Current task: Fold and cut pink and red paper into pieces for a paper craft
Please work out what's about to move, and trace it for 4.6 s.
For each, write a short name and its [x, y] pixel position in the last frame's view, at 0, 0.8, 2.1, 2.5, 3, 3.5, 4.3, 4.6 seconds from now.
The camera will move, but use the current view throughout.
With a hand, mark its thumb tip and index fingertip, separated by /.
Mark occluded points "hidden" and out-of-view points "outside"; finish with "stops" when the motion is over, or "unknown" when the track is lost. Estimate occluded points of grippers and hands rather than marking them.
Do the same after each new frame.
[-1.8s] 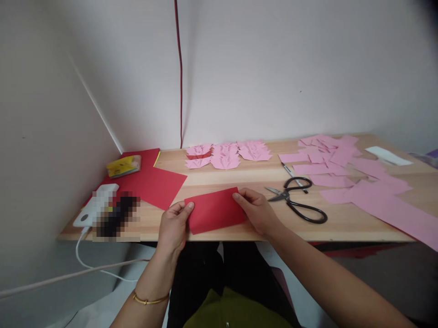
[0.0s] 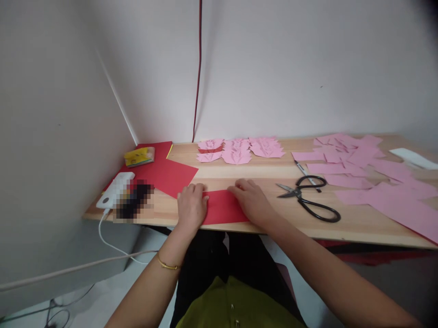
left hand: [206, 195]/[205, 191] [217, 208]/[214, 198] [216, 232]/[216, 203] [215, 249]/[221, 211] [209, 259]/[221, 218] [206, 259]/[218, 219] [213, 249]/[216, 221] [213, 248]/[212, 224]
right hand: [238, 195]/[231, 193] [228, 207]/[229, 197] [234, 219]/[229, 205] [234, 233]/[231, 211] [240, 250]/[231, 223] [226, 254]/[228, 219] [244, 255]/[237, 226] [252, 254]/[240, 228]

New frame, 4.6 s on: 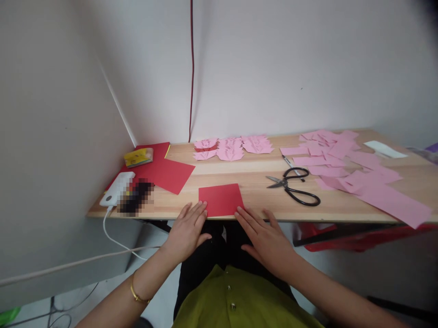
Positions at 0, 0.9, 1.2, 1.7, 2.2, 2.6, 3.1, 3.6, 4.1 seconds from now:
small pink paper strip: [328, 183] [328, 183] [334, 186] [244, 172] [229, 163] [226, 161] [227, 162] [226, 162] [224, 170]
left hand: [210, 235]/[209, 214] [226, 205]/[225, 185] [227, 204]/[224, 185] [229, 179]/[227, 171] [226, 167]/[222, 165] [217, 162]/[213, 161] [221, 163]/[220, 162] [225, 167]/[222, 170] [222, 166]/[221, 165]
right hand: [245, 238]/[234, 215] [271, 186]/[271, 182] [336, 181]/[339, 181] [247, 156]/[249, 162] [236, 155]/[237, 160] [235, 156]/[237, 161] [234, 157]/[236, 161] [232, 160]/[235, 163] [230, 166]/[231, 168]

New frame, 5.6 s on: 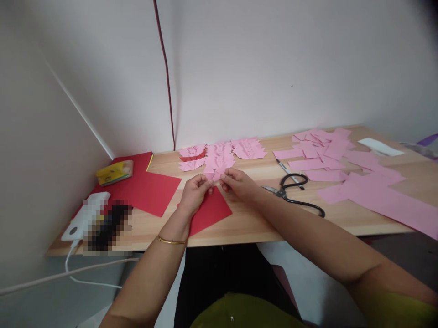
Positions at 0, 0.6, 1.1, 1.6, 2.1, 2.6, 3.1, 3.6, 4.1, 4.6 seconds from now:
smaller folded red paper: [208, 211] [207, 205] [214, 205] [216, 211] stops
small pink paper strip: [216, 177] [247, 167] stops
black-handled scissors: [287, 193] [287, 193] [287, 193] [287, 193] [287, 193] [282, 199] [264, 202] [260, 203] [259, 204] [257, 205]
white pen with black tip: [289, 175] [289, 175] [289, 175] [289, 175] [289, 175] [289, 175] [289, 175] [289, 175] [289, 175] [266, 180]
left hand: [214, 181]/[210, 186] [225, 230]/[221, 205] [233, 251]/[232, 206] [217, 276]/[208, 215] [209, 264]/[204, 224] [212, 203]/[211, 197] [208, 201]/[210, 199] stops
right hand: [220, 177]/[224, 184] [253, 166]/[261, 173] [226, 224]/[220, 197] [229, 257]/[230, 211] [260, 233]/[256, 215] [281, 207]/[281, 205] [264, 215]/[263, 209] [261, 216]/[261, 212] [261, 212]/[261, 212] [275, 186]/[278, 191]

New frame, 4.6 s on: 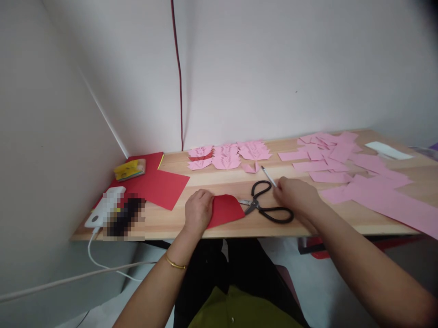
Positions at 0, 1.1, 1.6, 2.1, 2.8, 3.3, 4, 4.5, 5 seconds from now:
black-handled scissors: [261, 203] [261, 203] [273, 207] [258, 214] [256, 215] [251, 216] [244, 221] [230, 225] [221, 227]
white pen with black tip: [270, 179] [204, 179] stops
left hand: [212, 197]/[215, 198] [211, 197]/[213, 200] [212, 198]/[213, 200] [217, 202]/[222, 197] [218, 204]/[225, 197] stops
right hand: [278, 186]/[282, 190] [265, 214]/[262, 202] [280, 220]/[268, 207] [268, 227]/[255, 220] [265, 230]/[255, 228] [259, 233]/[250, 230] [250, 238]/[240, 237] [238, 243]/[228, 241] [228, 247]/[219, 246]

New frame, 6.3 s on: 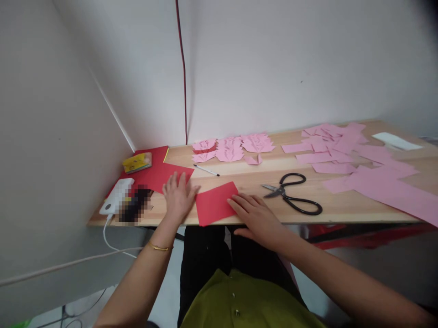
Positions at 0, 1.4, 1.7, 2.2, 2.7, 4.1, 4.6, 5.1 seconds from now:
smaller folded red paper: [218, 203] [181, 164] stops
larger red paper sheet: [171, 179] [223, 202] [225, 200] [223, 202] [227, 219] [231, 227] stops
left hand: [198, 186]/[187, 175] [219, 228]/[217, 210] [211, 212]/[205, 196] [208, 211]/[206, 201] [209, 226]/[213, 228] [208, 218]/[211, 217] [208, 218]/[209, 216] [207, 217]/[207, 219]
right hand: [235, 230]/[229, 202] [250, 213]/[242, 211] [247, 198]/[247, 201] [242, 194]/[239, 186] [246, 208]/[242, 204] [249, 207]/[259, 218] [246, 212]/[258, 219] [249, 208]/[254, 218]

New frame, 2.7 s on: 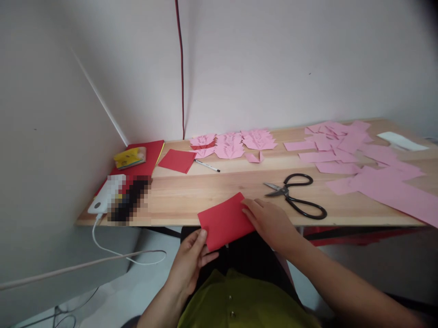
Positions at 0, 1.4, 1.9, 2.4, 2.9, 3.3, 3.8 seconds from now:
larger red paper sheet: [226, 221] [231, 232] [228, 232] [228, 233] [226, 231] stops
left hand: [207, 229]/[210, 230] [205, 221]/[209, 219] [205, 221]/[206, 218] [205, 221]/[204, 222] [201, 219]/[202, 228] [200, 219]/[202, 227] [199, 219]/[199, 221]
right hand: [246, 209]/[241, 205] [250, 210]/[261, 222] stops

